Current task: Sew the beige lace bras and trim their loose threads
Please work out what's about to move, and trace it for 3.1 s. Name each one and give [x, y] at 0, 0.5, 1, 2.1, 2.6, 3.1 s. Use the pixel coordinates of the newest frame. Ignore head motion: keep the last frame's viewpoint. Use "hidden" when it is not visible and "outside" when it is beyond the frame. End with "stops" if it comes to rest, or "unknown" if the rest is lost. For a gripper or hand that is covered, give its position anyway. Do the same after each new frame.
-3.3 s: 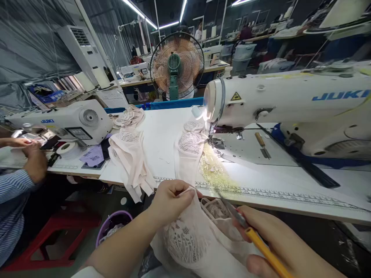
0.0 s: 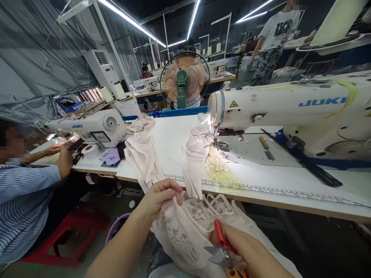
beige lace bra: [194, 236] [205, 230] [213, 225] hidden hidden hidden
beige lace bra: [196, 150] [196, 150] [195, 152] [195, 187] [194, 192] [193, 197]

